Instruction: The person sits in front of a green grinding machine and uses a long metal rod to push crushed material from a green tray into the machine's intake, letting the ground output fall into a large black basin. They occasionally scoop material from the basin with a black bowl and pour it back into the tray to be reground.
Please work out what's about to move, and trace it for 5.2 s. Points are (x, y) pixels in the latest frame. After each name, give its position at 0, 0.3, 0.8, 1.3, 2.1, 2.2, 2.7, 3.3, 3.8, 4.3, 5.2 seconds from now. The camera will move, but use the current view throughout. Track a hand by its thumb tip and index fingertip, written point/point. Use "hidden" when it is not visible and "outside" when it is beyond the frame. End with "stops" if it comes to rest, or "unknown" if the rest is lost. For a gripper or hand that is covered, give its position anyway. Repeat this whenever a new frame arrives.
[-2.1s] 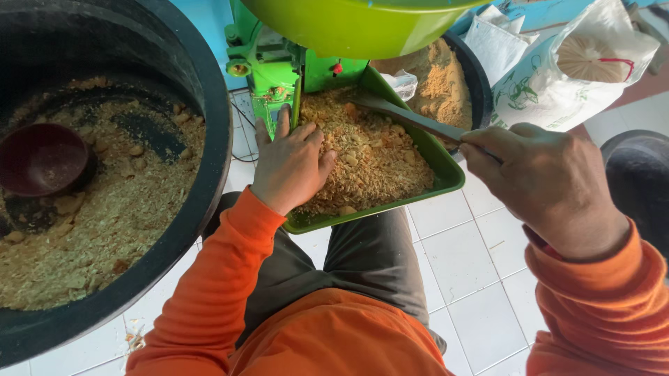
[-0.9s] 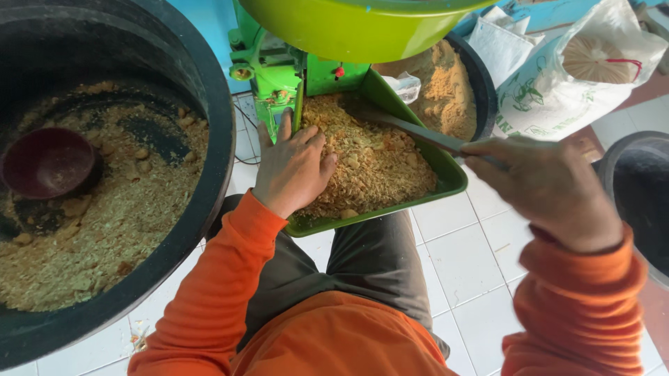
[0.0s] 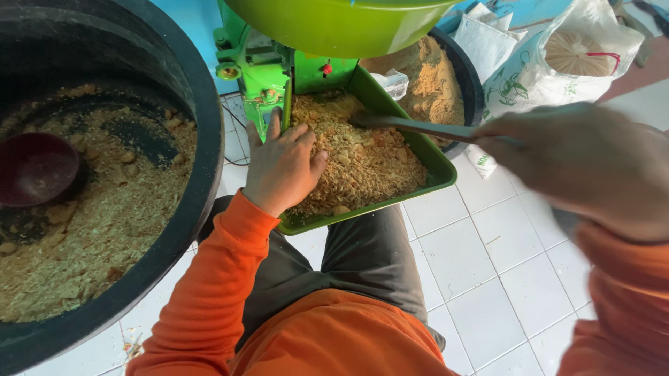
long flat metal rod: (434, 129) (411, 134) (378, 122) (380, 119) (440, 137) (450, 143) (404, 134) (426, 124) (441, 135) (394, 133) (516, 155)
right hand: (481, 148)/(468, 120) (453, 166)/(455, 152) (390, 148)/(394, 135) (394, 138)/(400, 127) (511, 166)/(511, 157) (502, 168)/(499, 154) (431, 168)/(435, 158) (477, 153)/(484, 145) (494, 164)/(488, 133) (411, 165)/(416, 155) (572, 165)/(563, 155)

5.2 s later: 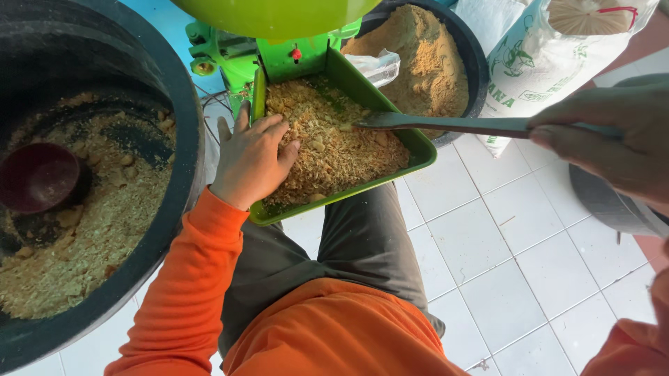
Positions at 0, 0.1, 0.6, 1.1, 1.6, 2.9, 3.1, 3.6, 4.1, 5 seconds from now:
long flat metal rod: (476, 125) (468, 129) (411, 135) (370, 121) (371, 119) (338, 115) (333, 107) (397, 110) (470, 134) (378, 110)
left hand: (296, 146)/(284, 123) (297, 146)/(285, 123) (298, 146)/(286, 124) (296, 146)/(284, 124) (295, 145)/(284, 123) (285, 146)/(276, 123) (285, 147)/(278, 123) (286, 144)/(279, 122) (320, 142)/(311, 149) (313, 162)/(330, 158)
right hand: (531, 131)/(527, 121) (522, 150)/(514, 133) (450, 169)/(457, 151) (390, 151)/(395, 140) (395, 147)/(404, 144) (360, 145)/(367, 135) (347, 129)/(357, 120) (438, 130)/(462, 111) (543, 144)/(576, 143) (416, 135)/(431, 134)

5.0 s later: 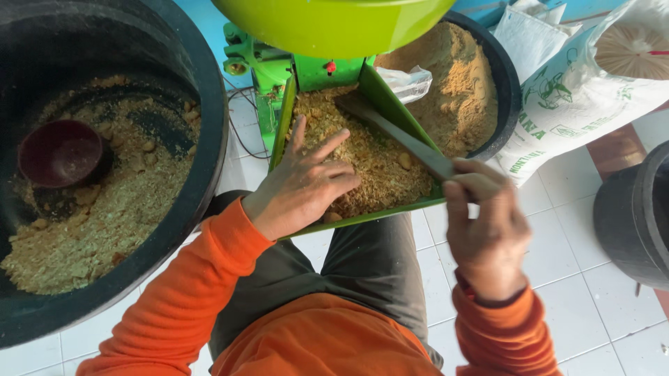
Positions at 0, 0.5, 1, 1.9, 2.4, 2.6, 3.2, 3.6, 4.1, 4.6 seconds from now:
long flat metal rod: (413, 145) (392, 135) (533, 192) (369, 134) (515, 193) (468, 176) (389, 161) (388, 149) (367, 141) (424, 185)
left hand: (335, 185)/(353, 183) (314, 178)/(323, 175) (326, 189)/(332, 178) (304, 186)/(311, 160) (305, 186)/(313, 159) (301, 188)/(310, 161) stops
right hand: (451, 178)/(467, 179) (405, 166)/(406, 151) (532, 203)/(532, 182) (389, 170)/(385, 155) (500, 214)/(490, 190) (502, 225)/(492, 199) (433, 204)/(424, 173) (436, 199)/(419, 165) (405, 183)/(392, 156) (480, 245)/(469, 214)

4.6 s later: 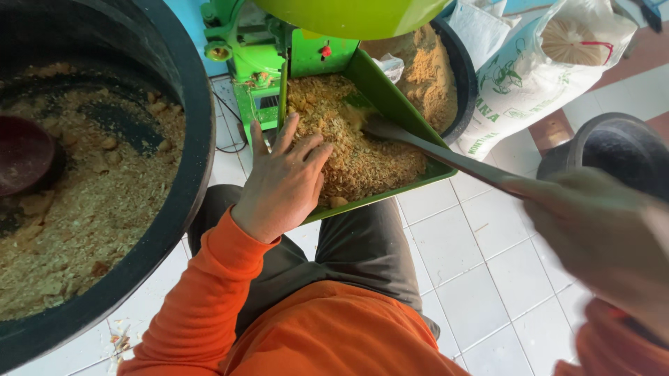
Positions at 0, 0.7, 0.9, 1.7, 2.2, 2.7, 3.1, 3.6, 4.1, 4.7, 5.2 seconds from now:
long flat metal rod: (455, 160) (384, 121) (430, 130) (512, 160) (433, 152) (437, 140) (415, 132) (443, 129) (567, 167) (524, 151) (552, 150)
left hand: (319, 172)/(328, 147) (318, 178)/(326, 154) (320, 175)/(328, 152) (320, 176)/(328, 151) (320, 178)/(329, 156) (323, 177)/(332, 155) (323, 178)/(332, 156) (324, 177)/(334, 153) (323, 174)/(334, 152) (407, 188)/(407, 189) (382, 138)/(379, 135)
right hand: (512, 208)/(499, 182) (407, 154)/(402, 136) (484, 162)/(474, 143) (528, 189)/(514, 168) (474, 194)/(465, 174) (482, 172)/(481, 141) (444, 170)/(441, 157) (499, 165)/(483, 146) (552, 177)/(534, 158) (599, 180)/(582, 159) (598, 191)/(586, 169)

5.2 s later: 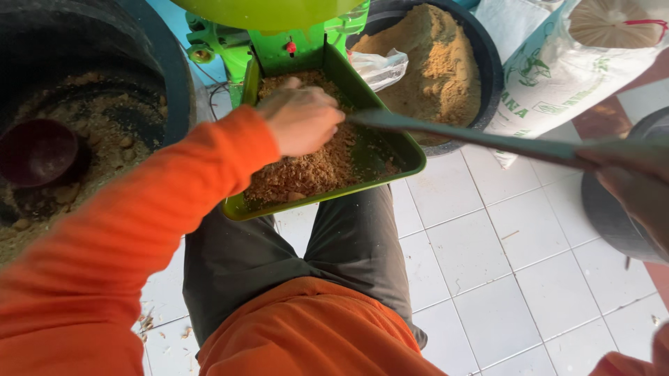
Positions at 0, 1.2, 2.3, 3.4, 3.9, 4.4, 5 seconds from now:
long flat metal rod: (486, 140) (314, 123) (330, 112) (299, 108) (339, 152) (303, 111) (409, 182)
left hand: (329, 132)/(329, 128) (258, 143)/(255, 125) (257, 138)/(258, 121) (249, 154)/(251, 128) (245, 146)/(243, 133) (239, 152)/(237, 139) (246, 147)/(245, 131)
right hand: (537, 187)/(525, 162) (340, 159)/(336, 139) (343, 147)/(342, 127) (311, 138)/(311, 121) (379, 199)/(378, 177) (316, 137)/(315, 121) (444, 224)/(441, 200)

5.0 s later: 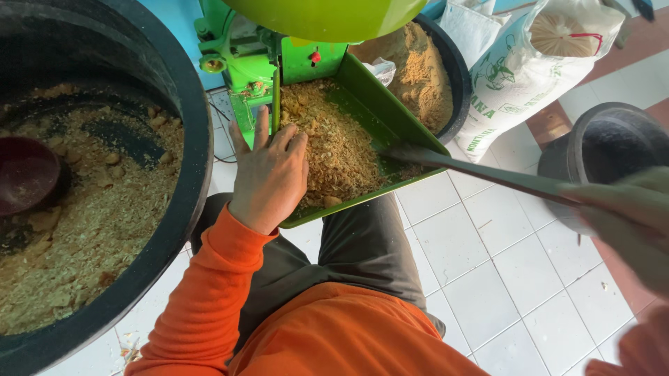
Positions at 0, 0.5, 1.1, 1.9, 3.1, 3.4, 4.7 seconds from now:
long flat metal rod: (497, 175) (363, 120) (469, 145) (408, 128) (485, 148) (450, 135) (485, 154)
left hand: (302, 155)/(298, 139) (295, 163)/(295, 143) (345, 183)/(354, 177) (320, 157)/(315, 141) (320, 100)/(323, 105) (324, 108)/(324, 107) (307, 150)/(309, 145)
right hand: (538, 208)/(530, 188) (385, 152)/(382, 137) (546, 175)/(536, 156) (444, 159)/(437, 143) (516, 170)/(554, 169) (478, 159)/(513, 158) (541, 185)/(564, 187)

